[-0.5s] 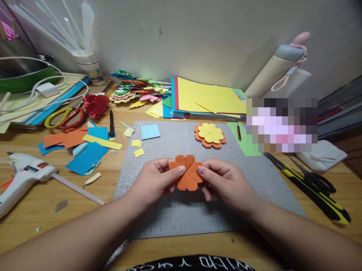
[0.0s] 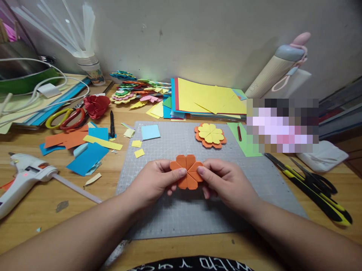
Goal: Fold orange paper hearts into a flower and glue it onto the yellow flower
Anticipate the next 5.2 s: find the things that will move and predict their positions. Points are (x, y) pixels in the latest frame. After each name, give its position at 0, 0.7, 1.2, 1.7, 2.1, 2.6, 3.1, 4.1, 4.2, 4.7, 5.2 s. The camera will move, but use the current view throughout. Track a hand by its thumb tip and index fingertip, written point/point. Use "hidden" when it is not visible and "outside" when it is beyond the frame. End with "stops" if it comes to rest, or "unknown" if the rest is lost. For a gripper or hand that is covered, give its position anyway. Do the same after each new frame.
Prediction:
orange paper heart flower: (187, 172) (187, 179) (191, 167) (190, 171) (190, 172) (188, 172) (189, 173) (192, 171) (193, 171) (190, 183) (187, 176)
left hand: (190, 169)/(186, 179) (194, 178)/(191, 180) (192, 170)/(181, 180) (195, 174)/(189, 175) (195, 175)/(191, 179) (194, 175)/(191, 179) (195, 177)/(194, 181) (184, 163)/(178, 173) (186, 164)/(178, 173) (196, 183)/(193, 185) (192, 175)/(192, 180)
right hand: (198, 169)/(202, 185) (189, 175)/(191, 187) (196, 164)/(192, 176) (194, 169)/(192, 183) (194, 169)/(194, 184) (191, 174)/(190, 184) (192, 174)/(189, 182) (194, 176)/(191, 180) (193, 176)/(192, 180) (191, 188)/(193, 194) (188, 177)/(188, 185)

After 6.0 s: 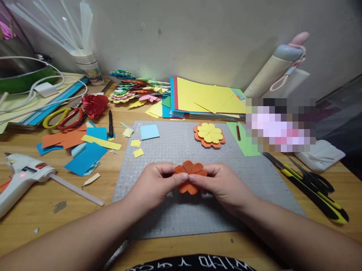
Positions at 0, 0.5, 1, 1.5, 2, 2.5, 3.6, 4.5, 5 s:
orange paper heart flower: (189, 177) (188, 182) (192, 180) (204, 200) (206, 207) (189, 175) (192, 178) (192, 185) (197, 165)
left hand: (191, 174)/(190, 183) (188, 167)/(183, 177) (177, 160)/(183, 162) (194, 201)/(199, 200) (193, 205)/(203, 204) (192, 175)/(191, 178) (192, 174)/(198, 178) (194, 183)/(181, 186) (91, 160)/(89, 151)
right hand: (187, 177)/(188, 187) (186, 183)/(194, 193) (191, 180)/(187, 185) (199, 195)/(196, 204) (203, 199)/(204, 211) (210, 154)/(202, 172) (193, 174)/(194, 187) (192, 186)/(194, 193) (199, 166)/(195, 173)

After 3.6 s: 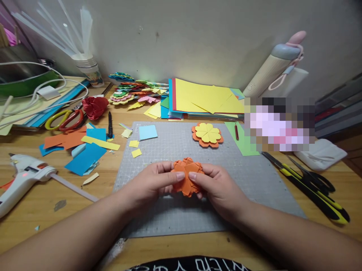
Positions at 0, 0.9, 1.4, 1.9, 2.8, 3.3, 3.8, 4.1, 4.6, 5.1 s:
orange paper heart flower: (187, 177) (187, 184) (193, 164) stops
white hot glue gun: (24, 176) (24, 176) (24, 176) (24, 176) (24, 176) (64, 196) (95, 212) (111, 220) stops
left hand: (187, 174)/(193, 177) (189, 182)/(176, 185) (88, 159)/(88, 152) (93, 154)/(89, 149) (148, 214)/(155, 188) unknown
right hand: (188, 174)/(189, 186) (187, 185)/(189, 192) (194, 165)/(191, 173) (194, 164)/(190, 169) stops

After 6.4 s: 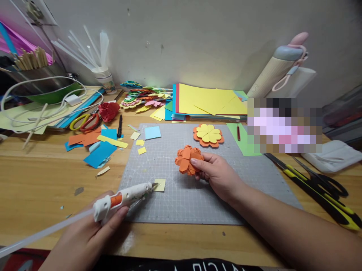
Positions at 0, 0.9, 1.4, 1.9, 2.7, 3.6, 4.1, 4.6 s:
orange paper heart flower: (189, 160) (189, 161) (189, 161) (188, 161) (188, 161) (187, 162) (186, 165) (185, 170)
pale yellow paper square: (159, 185) (159, 185) (159, 185) (159, 185) (160, 191) (156, 183) (160, 174) (179, 163)
white hot glue gun: (119, 202) (126, 195) (96, 181) (71, 169) (64, 173) stops
left hand: (126, 209)/(130, 206) (127, 206)/(121, 216) unknown
right hand: (189, 160)/(187, 165) (189, 161)/(187, 167) (189, 160)/(188, 167) (189, 160)/(186, 165) (188, 161)/(186, 167) (188, 161)/(186, 167) (187, 164)/(185, 170) (185, 170)/(185, 176)

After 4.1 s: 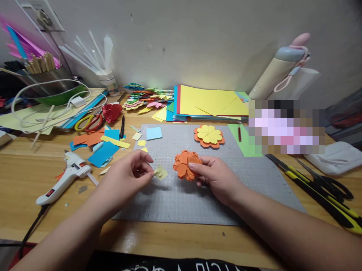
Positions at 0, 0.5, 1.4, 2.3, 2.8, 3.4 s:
orange paper heart flower: (187, 165) (185, 170) (185, 173) (179, 172) (175, 174) (177, 178)
pale yellow paper square: (161, 173) (178, 163) (186, 176) (179, 173) (175, 175) (178, 178)
left hand: (154, 173)/(151, 165) (168, 168)/(170, 168) (186, 173)/(180, 166) (186, 171)/(181, 172) (183, 171)/(180, 176) (176, 165)/(182, 172)
right hand: (187, 164)/(186, 170) (185, 169)/(185, 176) (184, 175)/(184, 181) (183, 173)/(180, 180) (183, 174)/(185, 185) (189, 178)/(199, 188)

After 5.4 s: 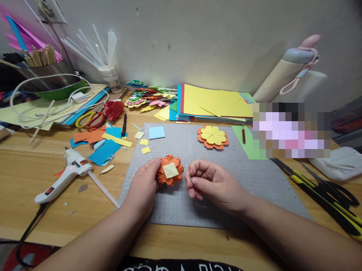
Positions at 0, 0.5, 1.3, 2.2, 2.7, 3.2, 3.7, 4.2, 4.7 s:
orange paper heart flower: (170, 170) (174, 177) (176, 175) (176, 175) (176, 175) (176, 175) (178, 171) (188, 167) (183, 171)
pale yellow paper square: (170, 170) (175, 180) (175, 174) (175, 174) (175, 174) (175, 174) (179, 171) (189, 167) (184, 170)
left hand: (163, 158)/(172, 162) (173, 163)/(177, 163) (185, 199)/(179, 220) (191, 205)/(194, 203) (183, 197)/(183, 208) (174, 185)/(166, 163) (178, 181)/(172, 159) (183, 161)/(183, 165) (190, 173)/(186, 172)
right hand: (190, 180)/(191, 177) (191, 175)/(197, 188) (184, 205)/(200, 221) (191, 194)/(197, 220) (189, 199)/(198, 220) (187, 180)/(185, 166) (190, 168)/(186, 160) (192, 165)/(186, 167) (188, 168)/(184, 174)

